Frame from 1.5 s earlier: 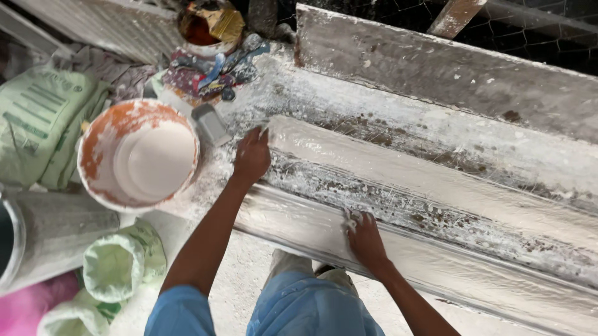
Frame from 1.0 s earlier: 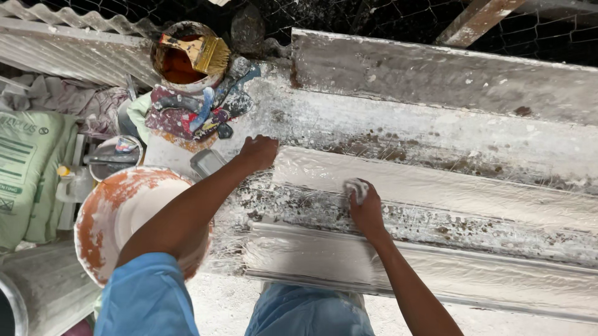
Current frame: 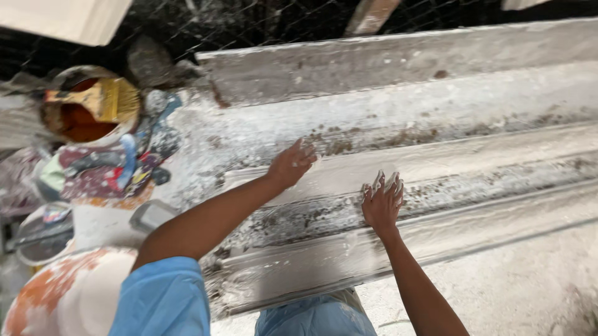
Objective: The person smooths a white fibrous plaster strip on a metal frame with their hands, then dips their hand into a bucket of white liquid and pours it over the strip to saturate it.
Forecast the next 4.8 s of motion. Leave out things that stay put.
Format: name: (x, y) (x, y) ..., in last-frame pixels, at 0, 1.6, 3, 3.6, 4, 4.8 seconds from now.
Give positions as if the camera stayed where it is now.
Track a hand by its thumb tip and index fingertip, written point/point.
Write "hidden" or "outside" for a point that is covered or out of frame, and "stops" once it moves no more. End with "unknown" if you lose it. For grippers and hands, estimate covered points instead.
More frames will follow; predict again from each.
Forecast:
left hand: (309, 147)/(312, 133) outside outside outside outside outside
right hand: (367, 188)/(383, 174) outside outside outside outside outside

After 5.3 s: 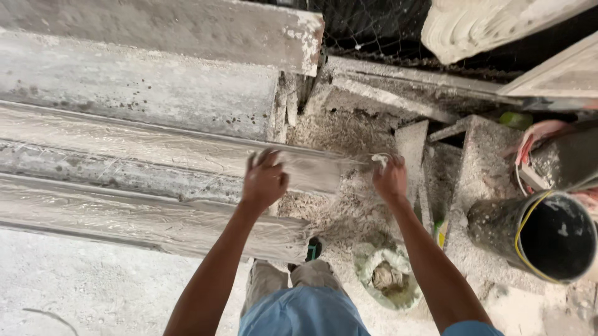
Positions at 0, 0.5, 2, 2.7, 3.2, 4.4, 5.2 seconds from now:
left hand: (289, 169)/(287, 165) (354, 183)/(349, 160) (327, 180)/(322, 173) (331, 187)/(328, 166) (336, 204)/(340, 193) (192, 170)/(184, 165) (42, 136)/(45, 132)
right hand: (369, 154)/(371, 149) (350, 155)/(345, 159) (334, 173)/(335, 162) (337, 171)/(353, 155) (340, 171)/(348, 156) (190, 166)/(178, 142) (89, 132)/(76, 110)

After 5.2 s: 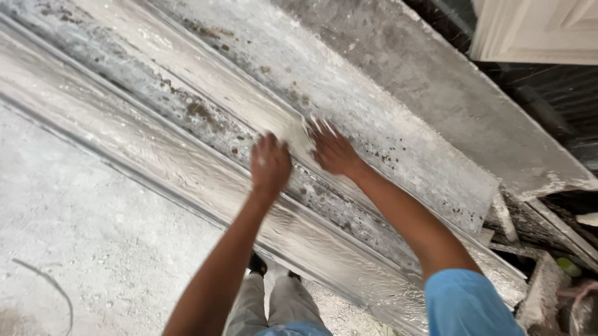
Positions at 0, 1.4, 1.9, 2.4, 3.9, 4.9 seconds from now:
left hand: (284, 145)/(279, 137) outside outside outside outside (99, 137)/(88, 124)
right hand: (309, 153)/(306, 125) outside outside outside outside (274, 127)/(292, 106)

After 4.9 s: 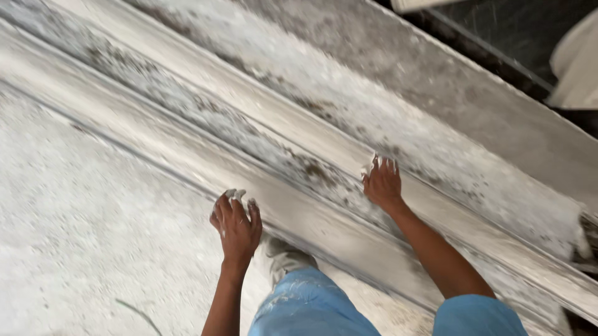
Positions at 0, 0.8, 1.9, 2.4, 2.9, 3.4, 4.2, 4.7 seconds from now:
left hand: (252, 204)/(242, 194) (451, 283)/(439, 278) (471, 303)/(456, 293) (340, 284)/(327, 272) (181, 220)/(166, 213) (15, 142)/(1, 133) outside outside
right hand: (362, 175)/(376, 155) (510, 272)/(517, 252) (496, 276)/(489, 252) (394, 201)/(390, 177) (268, 124)/(265, 98) (136, 48)/(133, 19) outside outside

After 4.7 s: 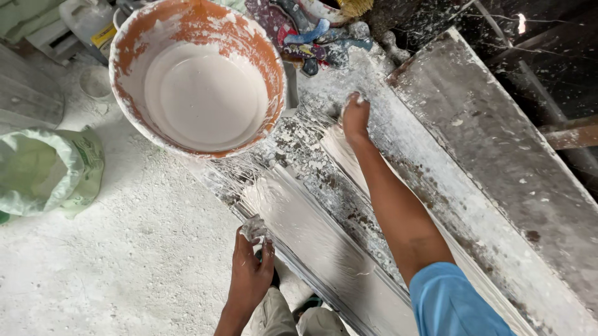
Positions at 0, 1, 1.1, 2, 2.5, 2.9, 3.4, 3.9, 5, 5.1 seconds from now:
left hand: (269, 243)/(257, 225) (450, 288)/(437, 279) (468, 300)/(461, 288) outside outside outside outside outside outside outside
right hand: (357, 86)/(350, 96) (499, 307)/(502, 303) (533, 322)/(536, 319) outside outside outside outside outside outside outside

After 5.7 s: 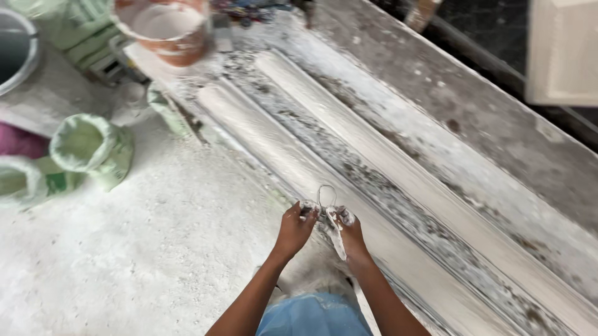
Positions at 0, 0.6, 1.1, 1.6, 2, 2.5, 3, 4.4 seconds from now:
thin wire loop: (326, 197) (223, 157) (217, 128) (217, 111) (226, 107) (219, 107) (233, 121) (236, 128)
thin wire loop: hidden (287, 109) (258, 60) (255, 55) stops
left hand: (316, 212)/(316, 210) (213, 158)/(215, 162) (206, 128)/(206, 131) (210, 108)/(208, 110) (222, 97)/(223, 98) (212, 96)/(213, 94) (212, 101)/(211, 103) (216, 138)/(217, 134)
right hand: (333, 214)/(330, 213) (298, 113)/(296, 109) (270, 67)/(265, 67) (244, 100)/(242, 86) (225, 123)/(234, 113) (220, 118)/(230, 114) (241, 112)/(245, 112) (237, 126)/(250, 130)

